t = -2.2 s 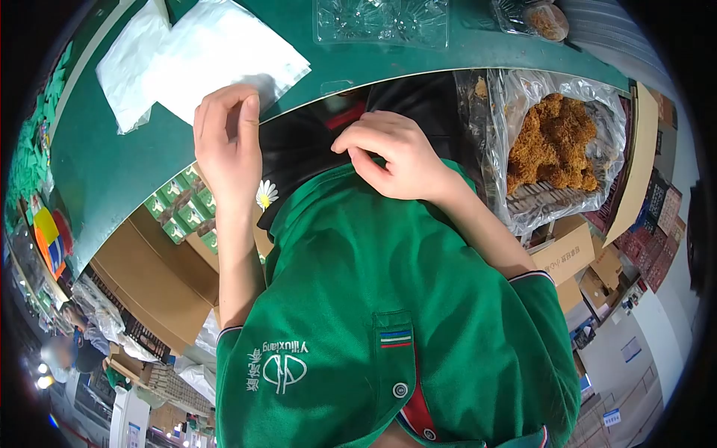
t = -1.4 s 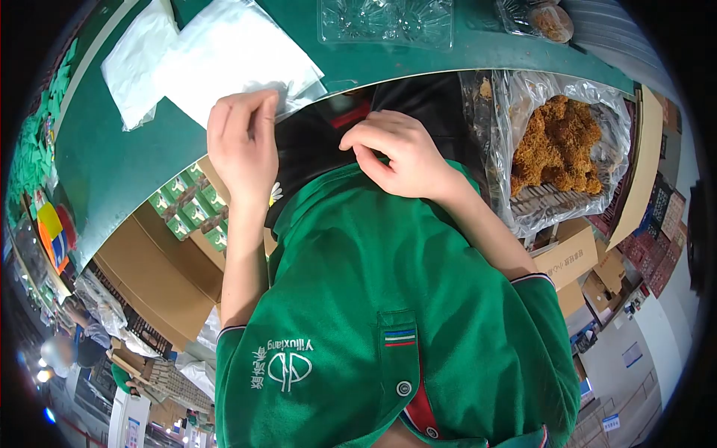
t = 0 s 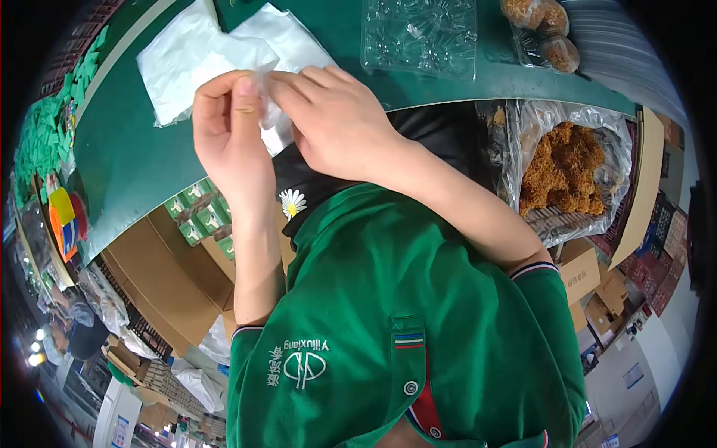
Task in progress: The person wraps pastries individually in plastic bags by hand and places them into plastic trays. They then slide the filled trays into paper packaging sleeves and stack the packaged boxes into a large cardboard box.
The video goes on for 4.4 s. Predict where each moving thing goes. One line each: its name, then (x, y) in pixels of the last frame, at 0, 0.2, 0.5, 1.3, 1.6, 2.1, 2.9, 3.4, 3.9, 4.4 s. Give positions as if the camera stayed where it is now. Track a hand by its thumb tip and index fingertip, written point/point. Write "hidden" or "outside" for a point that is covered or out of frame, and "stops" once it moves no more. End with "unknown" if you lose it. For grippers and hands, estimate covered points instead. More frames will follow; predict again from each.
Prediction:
clear plastic bag: (249, 69) (262, 48) (307, 66) (530, 77) (609, 165) (592, 148) (587, 133) (591, 135) (597, 139) (583, 131)
left hand: (247, 78)/(251, 78) (294, 76)/(290, 71) (246, 61)/(259, 51) (516, 145)/(535, 147) (392, 100)/(401, 71) (326, 57)/(319, 26) (328, 53)/(329, 27) (329, 52)/(330, 25) (329, 51)/(330, 24) (325, 56)/(326, 31)
right hand: (297, 122)/(275, 92) (304, 93)/(277, 61) (375, 94)/(368, 32) (548, 62)/(490, 48) (611, 149)/(597, 124) (583, 130)/(594, 141) (586, 114)/(592, 113) (589, 114)/(595, 113) (591, 117)/(596, 113) (569, 110)/(574, 104)

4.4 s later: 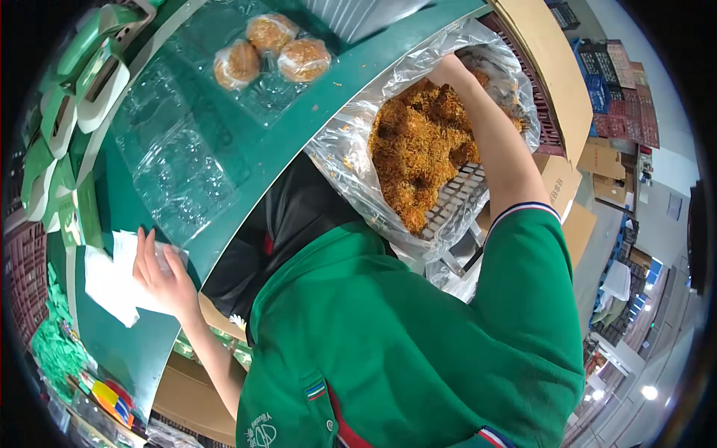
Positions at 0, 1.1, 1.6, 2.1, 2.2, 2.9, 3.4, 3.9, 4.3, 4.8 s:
clear plastic bag: (444, 68) (272, 229) (274, 234) (263, 231) (250, 229) (264, 93) (264, 95) (264, 97) (269, 89) (269, 89)
golden floss pastry: hidden (259, 243) (270, 253) (263, 234) (250, 231) (264, 93) (264, 95) (264, 97) (269, 89) (269, 89)
left hand: (164, 248)/(151, 232) (288, 251)/(257, 214) (232, 258)/(277, 261) (266, 253)/(223, 225) (258, 251)/(224, 225) unknown
right hand: (415, 62)/(417, 51) (271, 205)/(304, 187) (244, 224)/(272, 227) (251, 200)/(250, 209) (241, 238)/(235, 203) (253, 75)/(254, 64) (255, 79)/(255, 68) (255, 82)/(253, 71) (275, 81)/(273, 69) (207, 211)/(194, 217)

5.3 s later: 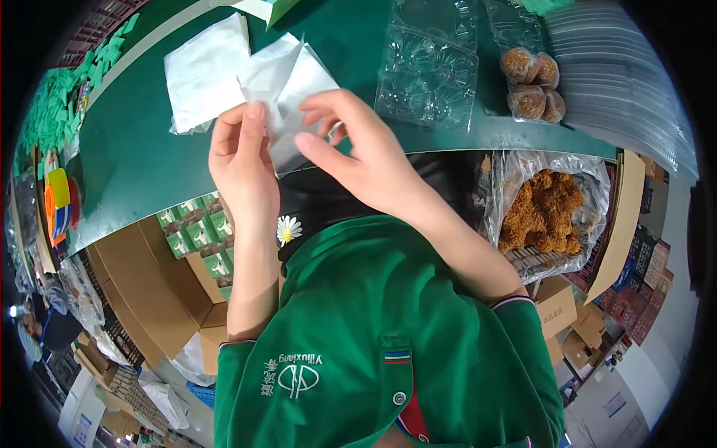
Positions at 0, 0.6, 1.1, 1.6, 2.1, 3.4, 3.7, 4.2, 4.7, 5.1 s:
clear plastic bag: (274, 95) (301, 95) (273, 102) (362, 87) (350, 133) (498, 149) (495, 173) (516, 173) (561, 224) (547, 240)
left hand: (246, 112)/(254, 107) (261, 111)/(279, 96) (226, 124)/(240, 92) (206, 128)/(289, 98) (307, 114)/(290, 147) (469, 191)/(459, 191) (482, 220)/(480, 218) (502, 235)/(500, 232) (480, 221)/(482, 215) (466, 213)/(471, 210)
right hand: (300, 147)/(309, 117) (296, 127)/(300, 118) (351, 112)/(342, 92) (399, 106)/(395, 106) (436, 124)/(455, 107) (511, 157)/(497, 128) (495, 177)/(489, 155) (516, 166)/(506, 153) (554, 210)/(555, 210) (540, 241)/(546, 231)

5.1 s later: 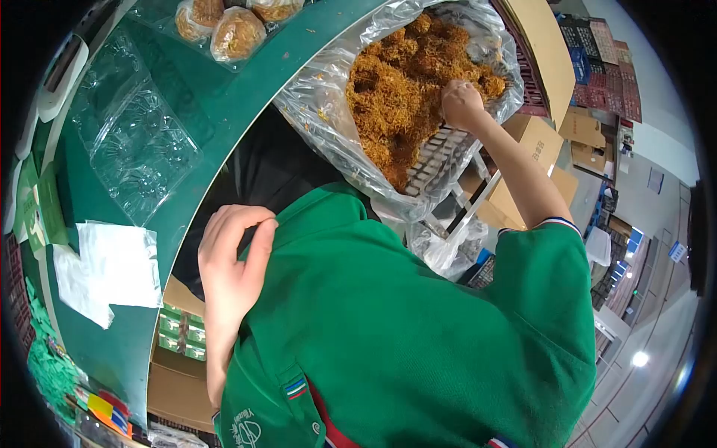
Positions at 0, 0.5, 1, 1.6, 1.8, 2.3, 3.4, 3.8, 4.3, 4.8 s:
clear plastic bag: (458, 101) (450, 119) (420, 107) (419, 88) (418, 95) (257, 186) (204, 222) (224, 242) (232, 206) (173, 256)
golden floss pastry: hidden hidden (418, 110) (419, 83) (422, 96) (261, 207) (237, 237) (229, 247) (240, 228) (171, 260)
left hand: (267, 223)/(265, 219) (271, 223)/(269, 219) (285, 218)/(281, 215) (290, 223)/(285, 220) (288, 222)/(283, 219) (287, 238)/(227, 193) (252, 252)/(239, 257) (212, 248)/(210, 249) (246, 257)/(243, 234) (163, 282)/(152, 242)
right hand: (451, 108)/(450, 93) (448, 125)/(452, 121) (408, 117)/(416, 106) (450, 72)/(411, 58) (450, 72)/(414, 65) (256, 148)/(234, 138) (202, 230)/(197, 226) (227, 278)/(202, 230) (220, 190)/(209, 210) (171, 240)/(144, 218)

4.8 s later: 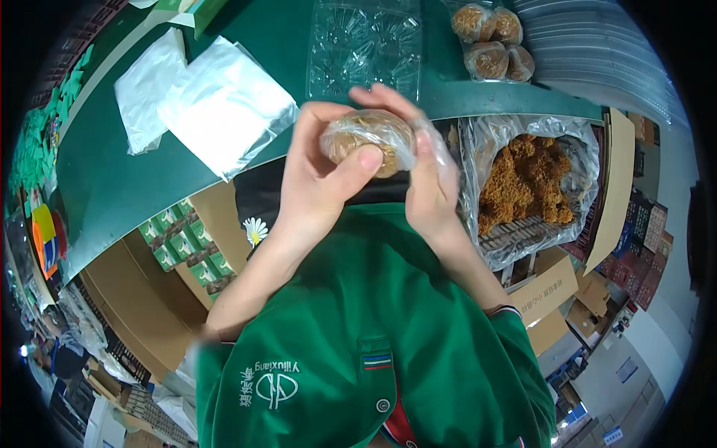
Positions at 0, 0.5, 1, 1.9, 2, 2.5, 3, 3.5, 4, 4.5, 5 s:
clear plastic bag: (375, 142) (434, 75) (397, 21) stops
golden floss pastry: (367, 143) (434, 75) (397, 21) stops
clear plastic bag: hidden hidden hidden (238, 111) (235, 112) (227, 113) (239, 118) (284, 118) (562, 166) (560, 199) (567, 210)
left hand: (377, 149)/(353, 115) (367, 135)/(355, 68) (321, 117)/(320, 81) (274, 182)/(280, 157) (270, 177)/(274, 158) (211, 132)/(213, 132) (179, 135)/(192, 139) (349, 172)/(331, 169) (387, 143)/(384, 141) (371, 104)/(378, 94) (365, 106)/(377, 98)
right hand: (414, 131)/(378, 92) (405, 83)/(432, 52) (406, 49)/(410, 25) (329, 149)/(318, 143) (325, 150)/(314, 146) (306, 149)/(306, 132) (290, 95)/(297, 93) (267, 163)/(263, 141) (543, 138)/(548, 126) (553, 182)/(558, 190) (555, 205)/(560, 209)

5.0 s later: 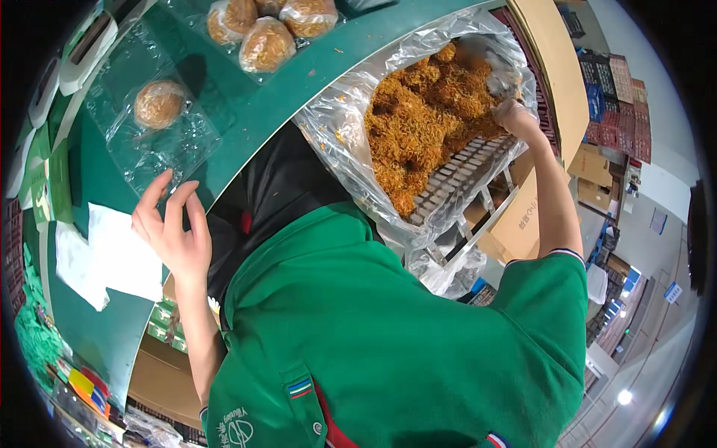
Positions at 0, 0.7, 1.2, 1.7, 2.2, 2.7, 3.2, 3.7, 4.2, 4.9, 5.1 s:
clear plastic bag: (510, 114) (515, 117) (478, 122) (474, 139) (460, 115) (196, 237) (212, 226) (230, 215) (131, 214) (122, 145) (124, 152)
golden floss pastry: hidden hidden hidden (464, 136) (455, 95) (197, 240) (227, 249) (226, 217) (125, 222) (122, 145) (124, 152)
left hand: (190, 193)/(191, 181) (188, 197)/(193, 186) (188, 200)/(192, 187) (190, 203)/(190, 196) (190, 217)/(188, 206) (209, 273)/(189, 231) (174, 245)/(215, 254) (207, 267)/(162, 265) (137, 241)/(102, 223) (125, 168)/(99, 150) (142, 265)/(130, 251)
right hand: (493, 116)/(501, 116) (502, 118)/(508, 124) (462, 117)/(470, 114) (458, 139)/(466, 133) (477, 95)/(455, 76) (167, 243)/(174, 231) (194, 245)/(183, 233) (218, 181)/(232, 189) (167, 221)/(190, 236) (207, 239)/(214, 232) (221, 226)/(230, 221)

